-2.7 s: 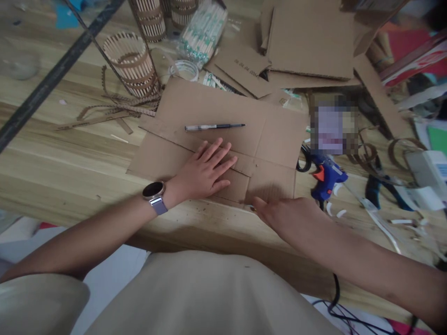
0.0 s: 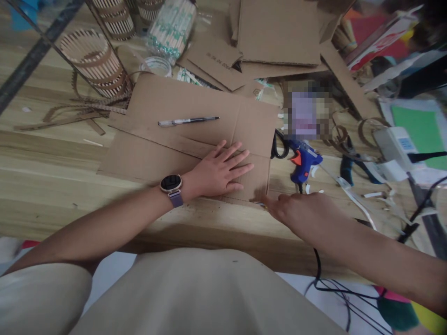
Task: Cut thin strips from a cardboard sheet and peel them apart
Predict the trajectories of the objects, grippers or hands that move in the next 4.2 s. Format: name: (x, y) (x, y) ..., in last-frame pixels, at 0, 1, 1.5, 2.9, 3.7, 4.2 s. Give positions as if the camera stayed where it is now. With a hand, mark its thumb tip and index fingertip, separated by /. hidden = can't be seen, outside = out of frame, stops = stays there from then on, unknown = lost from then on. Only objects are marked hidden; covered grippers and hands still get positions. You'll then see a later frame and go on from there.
yellow craft knife: (267, 207) (279, 211) (288, 212) (247, 203) (275, 211) (286, 213)
right hand: (292, 203)/(264, 196) (288, 211)/(283, 210) (294, 214)/(292, 213) (266, 200)/(244, 192) (299, 207)/(271, 201) (293, 212)/(290, 212)

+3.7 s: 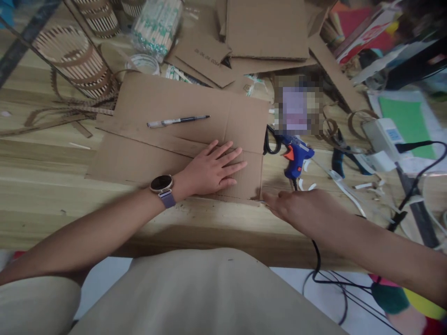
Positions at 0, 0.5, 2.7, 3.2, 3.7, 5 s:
yellow craft knife: (270, 207) (281, 208) (266, 206) (278, 207) (243, 197) (230, 199)
right hand: (292, 202)/(265, 197) (287, 207)/(285, 207) (292, 204)/(260, 193) (284, 207)/(281, 210) (241, 200)/(246, 196) (253, 198)/(230, 193)

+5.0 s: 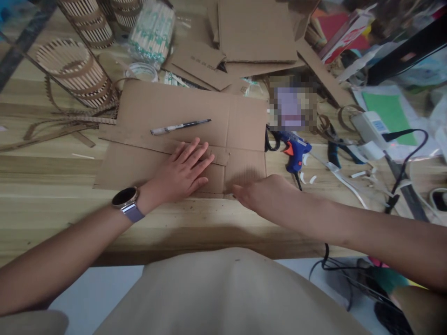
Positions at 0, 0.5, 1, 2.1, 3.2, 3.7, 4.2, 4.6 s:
yellow craft knife: (237, 197) (268, 199) (257, 189) (209, 195) (245, 193) (247, 193) (221, 189) (220, 189)
large creased cardboard sheet: (186, 140) (186, 140) (186, 140) (188, 142) (190, 141) (203, 145) (205, 141) (205, 141)
black and white pen: (181, 127) (181, 127) (181, 127) (181, 127) (181, 127) (181, 127) (181, 127) (195, 139)
left hand: (207, 180)/(214, 157) (207, 179)/(216, 156) (205, 176)/(213, 151) (193, 177)/(199, 151) (138, 159)/(122, 132) (140, 167)/(134, 141) (196, 181)/(201, 157) (196, 180)/(202, 159)
right hand: (261, 194)/(237, 192) (278, 194)/(262, 189) (257, 192)/(254, 185) (229, 194)/(211, 194) (244, 197)/(243, 185) (244, 195)/(245, 186) (218, 190)/(223, 187) (217, 191)/(222, 186)

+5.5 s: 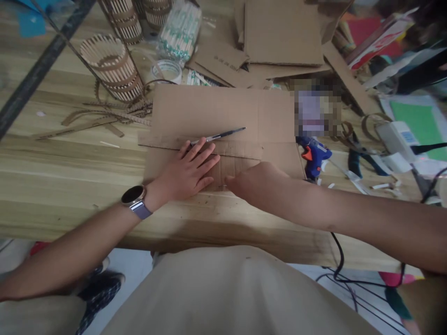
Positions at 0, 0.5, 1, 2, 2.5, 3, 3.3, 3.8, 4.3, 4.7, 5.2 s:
yellow craft knife: (230, 188) (242, 189) (244, 184) (259, 189) (231, 188) (217, 188) (214, 188) (232, 190) (225, 187) (220, 188) (234, 190)
left hand: (213, 180)/(218, 158) (212, 179)/(219, 158) (212, 178)/(219, 158) (211, 178)/(222, 158) (205, 173)/(214, 158) (202, 173)/(212, 158) stops
right hand: (252, 182)/(235, 189) (267, 184)/(245, 187) (244, 184)/(244, 181) (261, 186)/(258, 183) (231, 189)/(235, 185) (225, 186)/(221, 186) (231, 184)/(217, 187) (254, 184)/(237, 187) (225, 188)/(230, 186) (225, 186)/(226, 188) (257, 185)/(239, 188)

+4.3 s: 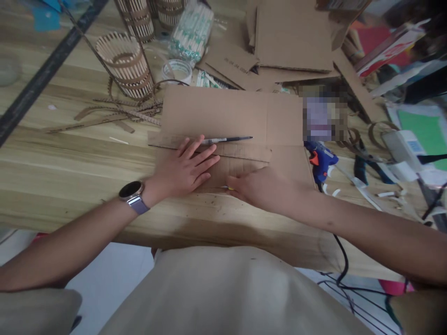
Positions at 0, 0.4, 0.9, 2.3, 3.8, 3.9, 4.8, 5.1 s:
yellow craft knife: (231, 188) (227, 189) (240, 191) (215, 192) (231, 194) (234, 192) (213, 191) (212, 191)
left hand: (210, 175)/(219, 158) (210, 174)/(221, 159) (209, 176)/(221, 158) (201, 180)/(213, 164) stops
right hand: (232, 189)/(236, 187) (232, 187)/(232, 189) (264, 187)/(245, 189) (225, 189)/(222, 193) (247, 188)/(236, 192) (243, 187)/(239, 190) (217, 188)/(220, 190) (223, 189)/(219, 191)

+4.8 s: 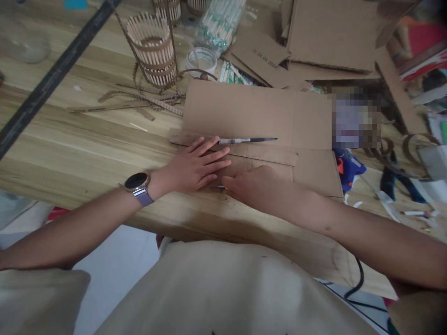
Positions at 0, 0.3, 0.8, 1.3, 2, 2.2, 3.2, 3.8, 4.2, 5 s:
yellow craft knife: (227, 188) (225, 188) (229, 191) (258, 192) (238, 193) (224, 192) (220, 193) (230, 196) (253, 193) (220, 194)
right hand: (233, 185)/(233, 188) (238, 187)/(232, 188) (252, 190)/(235, 190) (265, 191)/(263, 191) (239, 194)/(242, 191) (225, 194)/(228, 194) (240, 193)/(228, 193) (255, 196)/(236, 195) (247, 195)/(248, 193) (241, 193)/(227, 193)

